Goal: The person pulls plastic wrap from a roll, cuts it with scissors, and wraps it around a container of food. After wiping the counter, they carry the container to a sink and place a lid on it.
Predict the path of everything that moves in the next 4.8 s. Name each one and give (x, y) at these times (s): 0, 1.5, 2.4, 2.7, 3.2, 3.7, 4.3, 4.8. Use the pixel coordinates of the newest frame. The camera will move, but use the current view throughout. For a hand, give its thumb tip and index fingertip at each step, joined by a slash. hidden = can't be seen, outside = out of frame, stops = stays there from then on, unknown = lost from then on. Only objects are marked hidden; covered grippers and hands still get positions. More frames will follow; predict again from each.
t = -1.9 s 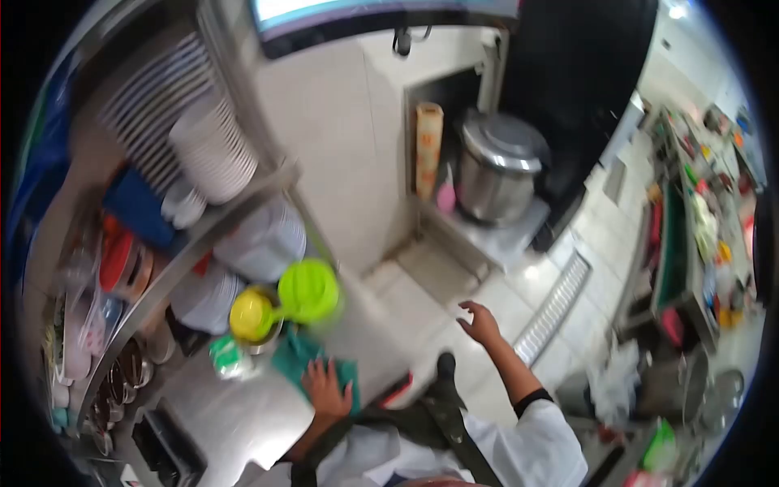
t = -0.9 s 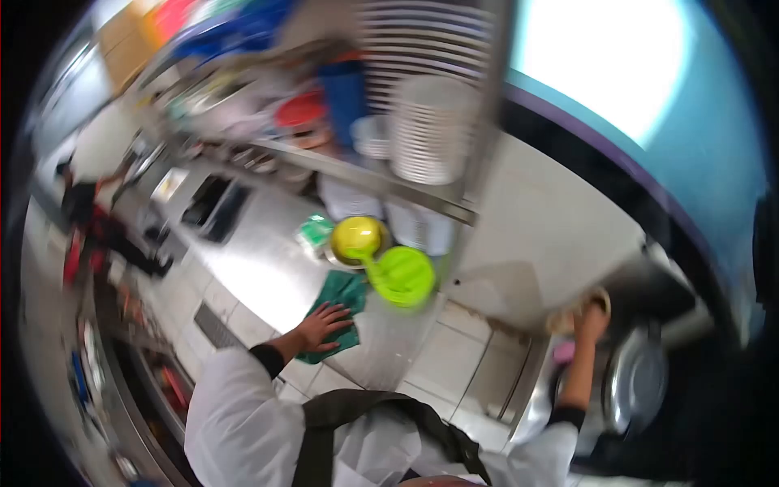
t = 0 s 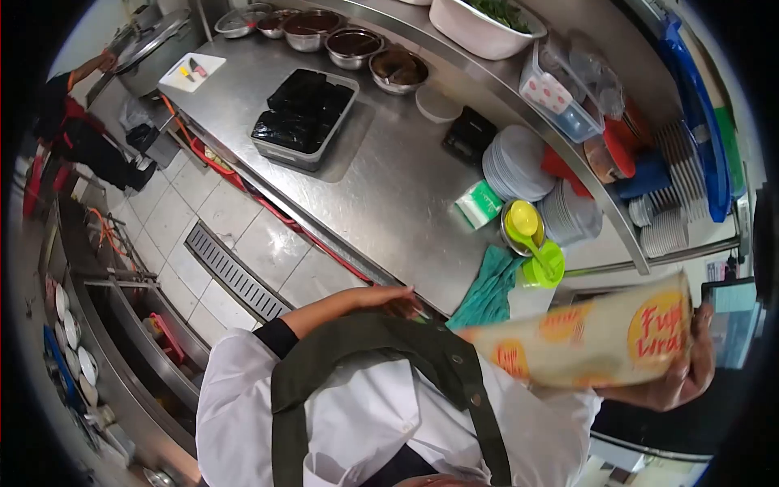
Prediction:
roll of plastic wrap: (578, 341) (421, 211) (424, 190) (426, 191) (413, 196) (383, 193) (393, 223) (387, 217)
left hand: (413, 287)/(420, 306) (366, 184)/(394, 163) (403, 185)/(419, 175) (405, 186)/(420, 176) (388, 186)/(396, 180) (364, 181)/(373, 173) (361, 160)/(360, 151) (357, 152)/(353, 145)
right hand: (655, 373)/(708, 337) (456, 217)/(479, 217) (421, 189)/(427, 184) (417, 195)/(421, 195) (409, 195)/(412, 196) (386, 212)/(393, 204) (397, 223)/(406, 221) (415, 233)/(426, 235)

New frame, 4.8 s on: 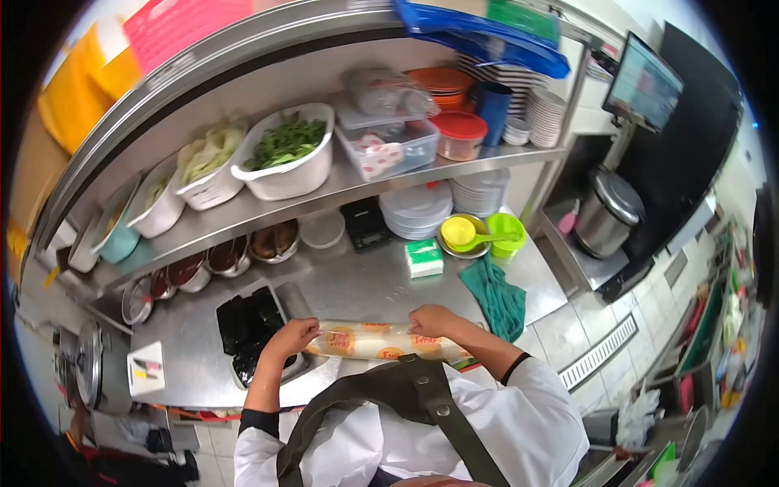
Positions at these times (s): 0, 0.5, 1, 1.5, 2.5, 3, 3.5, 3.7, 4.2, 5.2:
roll of plastic wrap: (383, 341) (385, 342) (395, 333) (386, 324) (366, 314) (329, 300) (335, 273) (335, 285) (317, 286) (325, 301)
left hand: (322, 334)/(314, 332) (319, 323)/(309, 324) (314, 323)/(305, 326) (284, 306)/(275, 307) (304, 364)/(292, 359) (261, 337)/(251, 325) (251, 294)/(249, 276) (224, 272)/(222, 265) (185, 254)/(184, 248) (297, 454)/(298, 448)
right hand: (412, 334)/(419, 326) (430, 328)/(436, 317) (443, 308)/(455, 301) (436, 250)/(450, 250) (415, 307)/(413, 288) (361, 283)/(366, 275) (370, 238)/(368, 225) (357, 222)/(361, 216) (342, 192)/(344, 187) (419, 407)/(413, 400)

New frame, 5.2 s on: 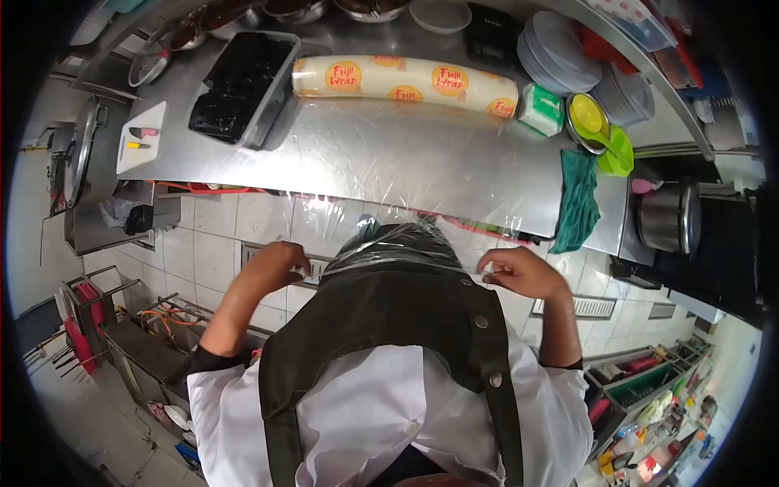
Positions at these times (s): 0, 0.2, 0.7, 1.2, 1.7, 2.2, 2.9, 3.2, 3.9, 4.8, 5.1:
roll of plastic wrap: (405, 83) (405, 83) (405, 83) (405, 83) (405, 83) (419, 79) (438, 77) (449, 55) (441, 63) stops
left hand: (302, 279)/(305, 272) (317, 270)/(328, 258) (322, 225)/(329, 195) (316, 175)/(316, 180) (324, 101)/(318, 86) (371, 42)/(348, 17) (429, 101)/(442, 71) (444, 45)/(452, 21) (467, 64)/(469, 41) unknown
right hand: (487, 283)/(484, 271) (459, 283)/(451, 267) (468, 244)/(458, 225) (452, 269)/(449, 253) (479, 245)/(475, 252) (438, 160)/(444, 137) (442, 181)/(450, 163) (442, 188)/(450, 173) (434, 228)/(444, 220) (382, 381)/(395, 378) (340, 449)/(341, 447)

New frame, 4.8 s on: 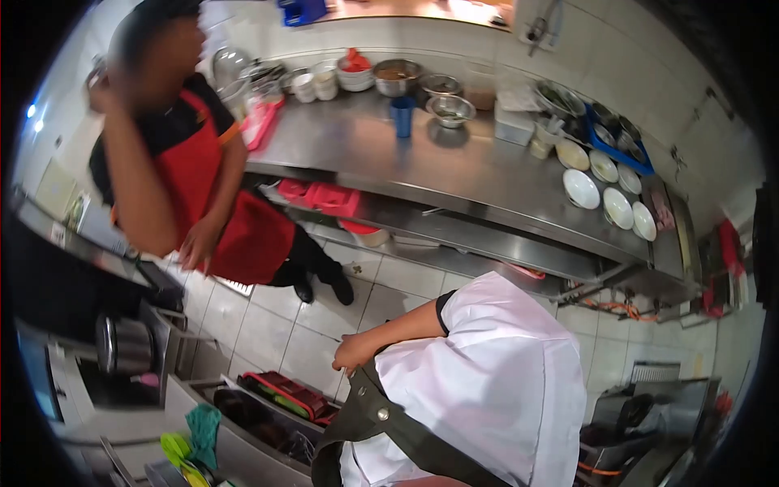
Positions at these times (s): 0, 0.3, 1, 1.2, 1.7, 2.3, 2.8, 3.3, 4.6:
black-handled scissors: hidden hidden hidden (576, 131) hidden hidden (400, 285) (279, 319) (233, 464)
right hand: (352, 376)/(342, 368) (426, 254)/(426, 252) (577, 138)/(583, 137) (577, 140)/(580, 140) (579, 134)/(580, 139) (520, 152)/(523, 153) (401, 305)/(397, 299) (274, 328)/(263, 323) (234, 468)/(226, 465)

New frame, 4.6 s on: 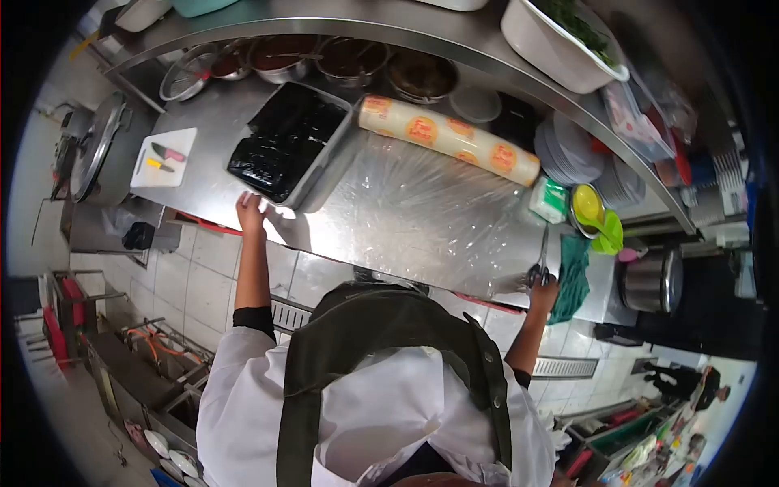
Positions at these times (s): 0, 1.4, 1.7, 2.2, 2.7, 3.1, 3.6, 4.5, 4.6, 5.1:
clear container of black food: (290, 142) (297, 178) (295, 179) (353, 212) (433, 240) stops
left hand: (258, 194)/(246, 192) (243, 187)/(248, 175) (247, 186)/(253, 176) (296, 216)/(300, 206) (382, 238)/(385, 229) (383, 232)/(384, 224) (331, 278)/(324, 270) (340, 314)/(341, 317) (338, 313)/(338, 318) (333, 300)/(336, 298)
right hand: (539, 274)/(549, 274) (330, 176)/(340, 185) (331, 175)/(340, 185) (403, 216)/(413, 226) (481, 251)/(489, 263) (477, 244)/(485, 258) (482, 318)/(487, 317) (465, 339)/(467, 335) (466, 343)/(467, 340) (515, 332)/(520, 321)

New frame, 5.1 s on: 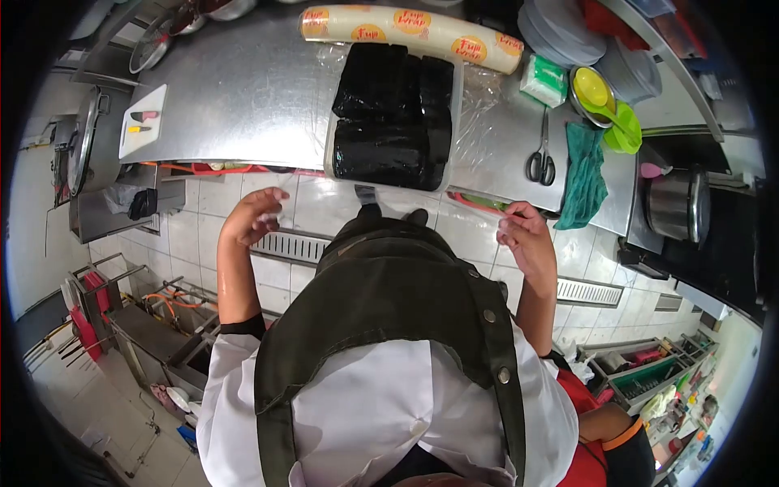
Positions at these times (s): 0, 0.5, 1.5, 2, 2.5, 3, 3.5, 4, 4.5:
roll of plastic wrap: (414, 32) (414, 32) (416, 35) (415, 10) (385, 45) (396, 17) (379, 142) (379, 159) (361, 55)
left hand: (278, 197)/(284, 196) (320, 111)/(321, 106) (307, 30)/(297, 30) outside (225, 17)/(237, 20) (214, 8)/(228, 2) (210, 112)/(225, 103) (233, 157)/(235, 134) (142, 64)/(165, 47)
right hand: (502, 222)/(509, 209) (463, 111)/(467, 105) (510, 55)/(525, 63) (529, 16)/(526, 20) (587, 56)/(570, 51) (622, 55)/(602, 42) (561, 171)/(565, 152) (542, 193)/(573, 167) (642, 136)/(652, 101)

